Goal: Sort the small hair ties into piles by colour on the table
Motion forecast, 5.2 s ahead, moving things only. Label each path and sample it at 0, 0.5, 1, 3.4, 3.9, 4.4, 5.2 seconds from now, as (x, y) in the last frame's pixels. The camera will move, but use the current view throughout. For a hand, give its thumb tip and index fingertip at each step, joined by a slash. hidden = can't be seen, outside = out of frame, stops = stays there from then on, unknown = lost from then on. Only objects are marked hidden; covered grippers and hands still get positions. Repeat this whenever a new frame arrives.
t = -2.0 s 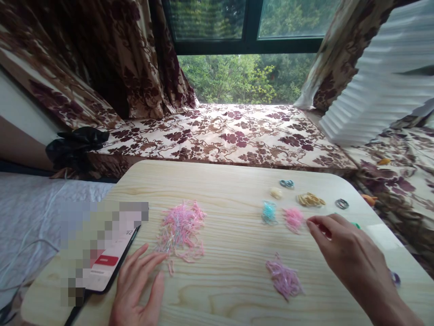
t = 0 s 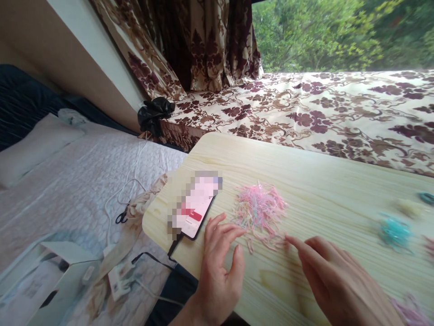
small pink hair tie: (282, 242) (291, 243) (294, 247) outside hidden hidden hidden
right hand: (298, 257)/(285, 241) (306, 249)/(291, 233) (310, 257)/(295, 241) outside outside (396, 307)/(374, 284) (303, 250)/(305, 260)

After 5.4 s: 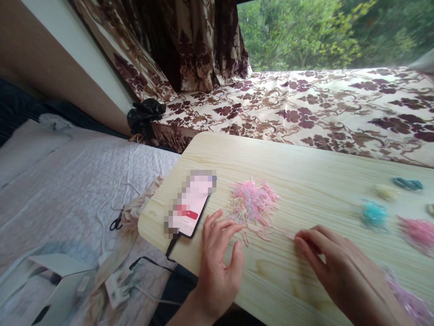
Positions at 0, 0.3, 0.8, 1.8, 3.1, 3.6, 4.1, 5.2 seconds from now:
thin pale lilac-pink hair tie: hidden (263, 235) (263, 235) (265, 240) hidden hidden (305, 262) outside
right hand: (298, 238)/(300, 247) (306, 245)/(305, 247) (290, 238)/(289, 236) (275, 249)/(275, 250) unknown

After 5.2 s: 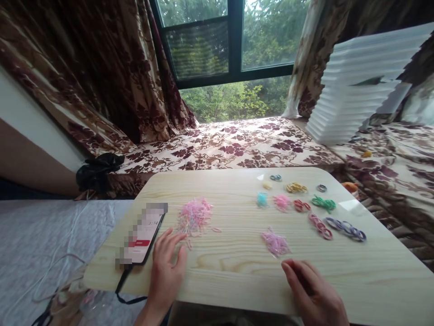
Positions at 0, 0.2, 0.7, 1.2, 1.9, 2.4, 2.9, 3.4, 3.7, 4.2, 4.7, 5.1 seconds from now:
thin pale lilac-pink hair tie: (281, 260) (281, 255) (281, 236) hidden hidden hidden hidden hidden hidden hidden hidden hidden
light pink hair tie: (189, 244) (189, 244) (189, 244) (189, 244) (189, 244) (189, 244) (189, 244) (189, 244) (189, 244) (189, 244) (187, 243) (211, 239)
left hand: (181, 244)/(186, 236) (182, 246)/(185, 238) (175, 251)/(179, 238) (179, 239)/(181, 229) (178, 241)/(180, 230) (180, 239)/(181, 229) (180, 238)/(182, 229) (179, 238)/(182, 229) (178, 238)/(183, 226) (172, 244)/(179, 232) stops
right hand: (285, 265)/(280, 266) (286, 257)/(280, 258) (283, 238)/(280, 237) (288, 239)/(282, 231) (274, 244)/(261, 226) (295, 249)/(283, 230) (299, 253)/(285, 234) (279, 271)/(266, 254) unknown

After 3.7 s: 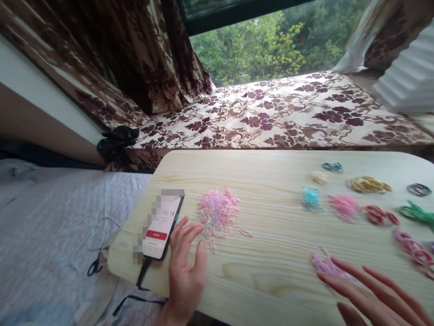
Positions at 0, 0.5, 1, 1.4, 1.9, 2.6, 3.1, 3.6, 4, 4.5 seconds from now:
pink hair tie loop: (245, 233) (245, 233) (245, 233) (245, 233) (252, 243) (249, 245) (284, 243) (358, 203) hidden hidden
light pink hair tie: (212, 245) (212, 245) (209, 246) (240, 248) stops
left hand: (198, 241)/(204, 228) (191, 246)/(199, 234) (189, 248)/(196, 233) (190, 247)/(197, 234) (190, 246)/(197, 234) (191, 246)/(198, 234) (198, 248)/(207, 236) (201, 239)/(205, 228) stops

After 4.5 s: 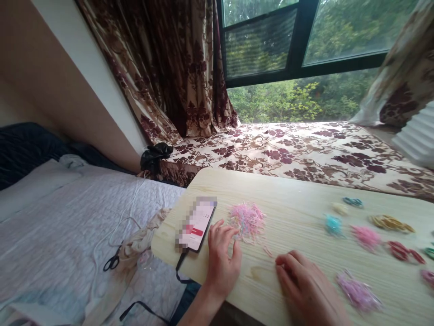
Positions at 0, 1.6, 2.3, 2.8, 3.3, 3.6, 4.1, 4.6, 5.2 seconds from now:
light pink hair tie: (268, 252) (264, 245) (263, 241) (305, 250) (379, 249) hidden hidden hidden hidden
right hand: (275, 266)/(274, 269) (268, 257)/(271, 259) (270, 249)/(272, 257) (311, 260)/(312, 260) (384, 249)/(384, 261) (382, 249)/(382, 249) (370, 235)/(372, 234) (351, 266)/(343, 251) (271, 256)/(263, 246)

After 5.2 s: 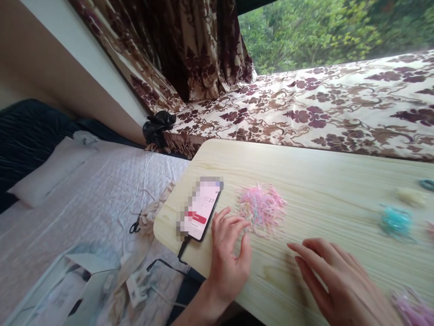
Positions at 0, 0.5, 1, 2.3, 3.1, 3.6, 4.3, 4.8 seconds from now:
tiny pale yellow hair tie: hidden hidden hidden (282, 226) (283, 230) (300, 233) outside hidden
right hand: (295, 260)/(283, 244) (290, 254)/(282, 247) (286, 231)/(274, 219) (287, 228)/(283, 222) (286, 227)/(287, 234) (303, 233)/(302, 245) (424, 195)/outside outside

